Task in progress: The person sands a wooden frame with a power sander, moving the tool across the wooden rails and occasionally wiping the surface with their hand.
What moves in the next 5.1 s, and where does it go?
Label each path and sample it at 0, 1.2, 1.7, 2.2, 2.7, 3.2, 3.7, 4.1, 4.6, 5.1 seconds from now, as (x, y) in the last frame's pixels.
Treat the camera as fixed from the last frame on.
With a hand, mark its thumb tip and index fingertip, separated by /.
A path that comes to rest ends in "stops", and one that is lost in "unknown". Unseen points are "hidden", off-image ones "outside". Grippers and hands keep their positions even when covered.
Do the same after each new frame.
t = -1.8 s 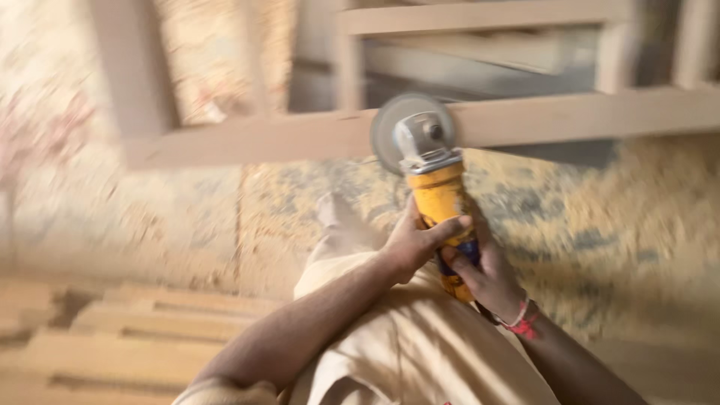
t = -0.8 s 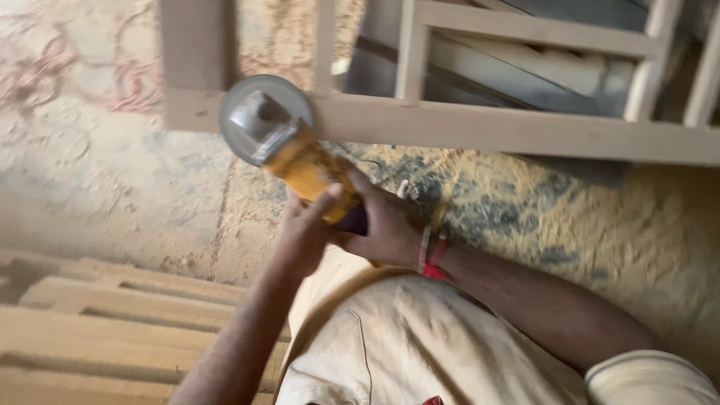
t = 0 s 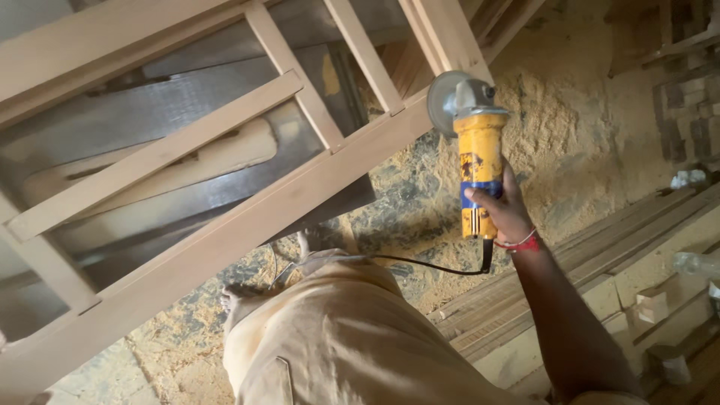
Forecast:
yellow angle grinder sander: (478, 146) outside (160, 56) outside outside outside outside (104, 324) (273, 253) (446, 161)
slatted wooden frame: (135, 163) (134, 172) (93, 175) (48, 187) outside stops
left hand: (137, 325)/(78, 290) (90, 349)/outside (27, 383)/outside (55, 361)/outside outside outside outside/(2, 362) (120, 339)/(121, 306) (307, 271)/(281, 244) (482, 181)/(443, 169)
right hand: (467, 192)/(483, 151) (352, 24)/outside (182, 110)/(188, 60) outside outside (17, 373)/outside outside (167, 365)/(119, 290) (317, 306)/(296, 233) (459, 223)/(457, 163)

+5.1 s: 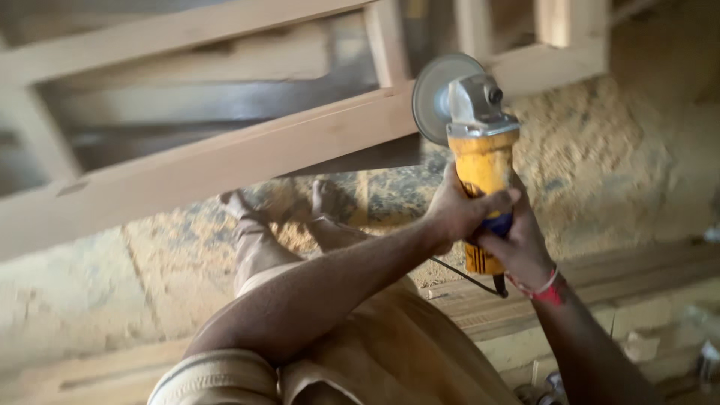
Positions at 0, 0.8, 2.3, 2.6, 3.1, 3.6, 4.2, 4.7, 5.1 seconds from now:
yellow angle grinder sander: (481, 161) (379, 188) outside outside outside outside outside outside outside
slatted wooden frame: (158, 39) (158, 39) (207, 9) (177, 18) (205, 39) stops
left hand: (516, 196)/(475, 169) (410, 212)/(385, 189) outside outside outside/(26, 120) outside outside outside/(3, 63) outside/(16, 138)
right hand: (473, 235)/(494, 167) (387, 263)/(402, 187) (317, 124)/(314, 70) (270, 152)/(282, 89) (96, 202)/(36, 110) (21, 162)/outside outside (43, 144)/(14, 79) (58, 209)/(18, 135)

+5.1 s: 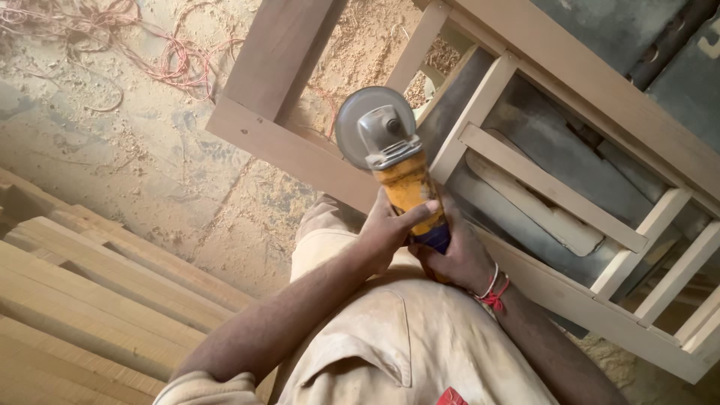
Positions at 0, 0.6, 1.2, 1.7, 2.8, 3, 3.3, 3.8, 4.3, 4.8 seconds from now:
yellow angle grinder sander: (404, 182) (436, 133) (516, 182) (481, 233) (641, 348) (610, 320) (524, 218) (466, 212) (494, 201) (521, 168)
left hand: (432, 206)/(415, 181) (466, 157)/(447, 138) (539, 208)/(516, 184) (510, 258)/(493, 233) (650, 381)/(622, 347) (629, 357)/(599, 320) (550, 252)/(530, 224) (497, 243)/(476, 212) (527, 231)/(498, 205) (555, 199)/(533, 180)
right hand: (414, 248)/(429, 190) (438, 205)/(462, 146) (504, 242)/(529, 195) (480, 293)/(507, 233) (610, 383)/(644, 359) (577, 363)/(611, 334) (506, 278)/(525, 245) (464, 274)/(484, 228) (482, 265)/(500, 222) (508, 238)/(540, 183)

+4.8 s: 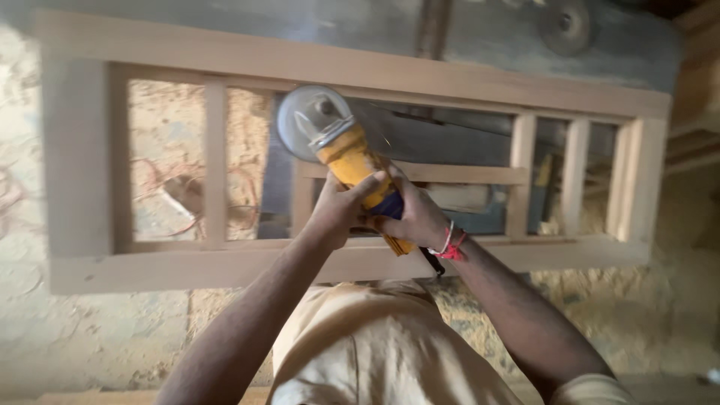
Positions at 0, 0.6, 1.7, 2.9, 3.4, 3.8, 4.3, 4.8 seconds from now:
yellow angle grinder sander: (349, 161) (532, 204) (611, 316) (572, 237) (595, 303) (595, 308) (461, 235) (334, 233)
left hand: (380, 176)/(371, 163) (567, 227)/(540, 213) (651, 350)/(605, 316) (611, 265)/(581, 245) (639, 332)/(598, 297) (635, 339)/(596, 305) (501, 259)/(472, 233) (369, 253)/(353, 231)
right hand: (375, 226)/(382, 162) (540, 264)/(552, 207) (615, 372)/(628, 320) (572, 298)/(593, 241) (602, 359)/(620, 301) (602, 368)/(618, 309) (479, 298)/(477, 254) (367, 300)/(373, 229)

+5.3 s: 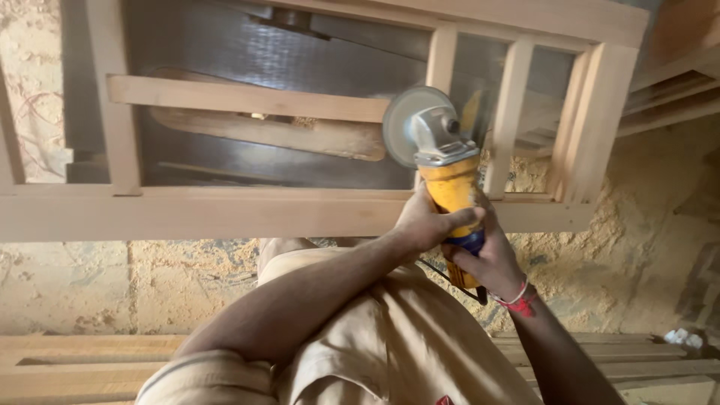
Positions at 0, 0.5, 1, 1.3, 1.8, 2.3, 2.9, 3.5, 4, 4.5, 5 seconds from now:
yellow angle grinder sander: (450, 183) (609, 221) outside (710, 286) (608, 342) (665, 311) (651, 297) (670, 193) (180, 94) outside outside
slatted wooden frame: (225, 97) (225, 97) (278, 84) (277, 52) outside (300, 52) (301, 55) (265, 62) (216, 55) stops
left hand: (480, 213)/(457, 185) (485, 266)/(475, 213) (332, 219)/(343, 165) (338, 196)/(365, 130) (430, 55)/outside (364, 66)/(367, 46) (422, 96)/(408, 39) (392, 203)/(372, 165) (190, 103)/(226, 96) outside/(26, 84) outside
right hand: (448, 253)/(472, 187) (573, 277)/(593, 233) (678, 290)/(709, 268) (659, 301)/(684, 284) (607, 291)/(600, 282) (643, 319)/(643, 313) (602, 311)/(630, 307) (619, 247)/(656, 217) (244, 161)/(221, 102) (55, 135)/(17, 49) outside

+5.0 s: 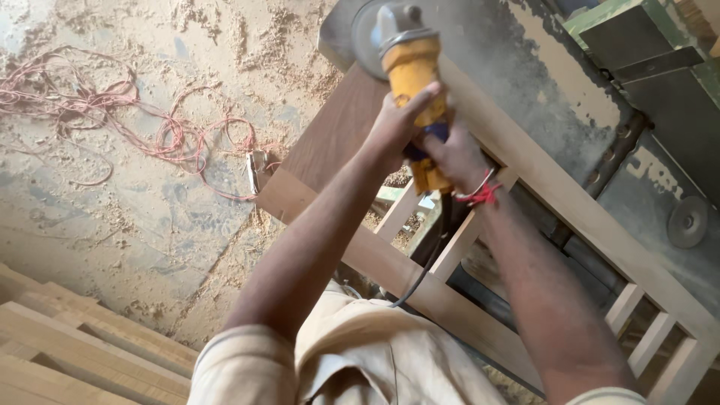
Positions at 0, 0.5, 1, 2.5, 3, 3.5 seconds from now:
yellow angle grinder sander: (413, 81) (460, 117) (369, 192) (541, 252) (592, 314) (651, 374)
left hand: (434, 87)/(439, 91) (484, 125)/(476, 129) (393, 209)/(389, 197) (564, 276)/(540, 260) (613, 339)/(579, 317) (677, 403)/(631, 368)
right hand: (417, 137)/(425, 119) (461, 166)/(474, 138) (385, 253)/(394, 206) (537, 295)/(549, 263) (591, 356)/(604, 323) outside/(656, 384)

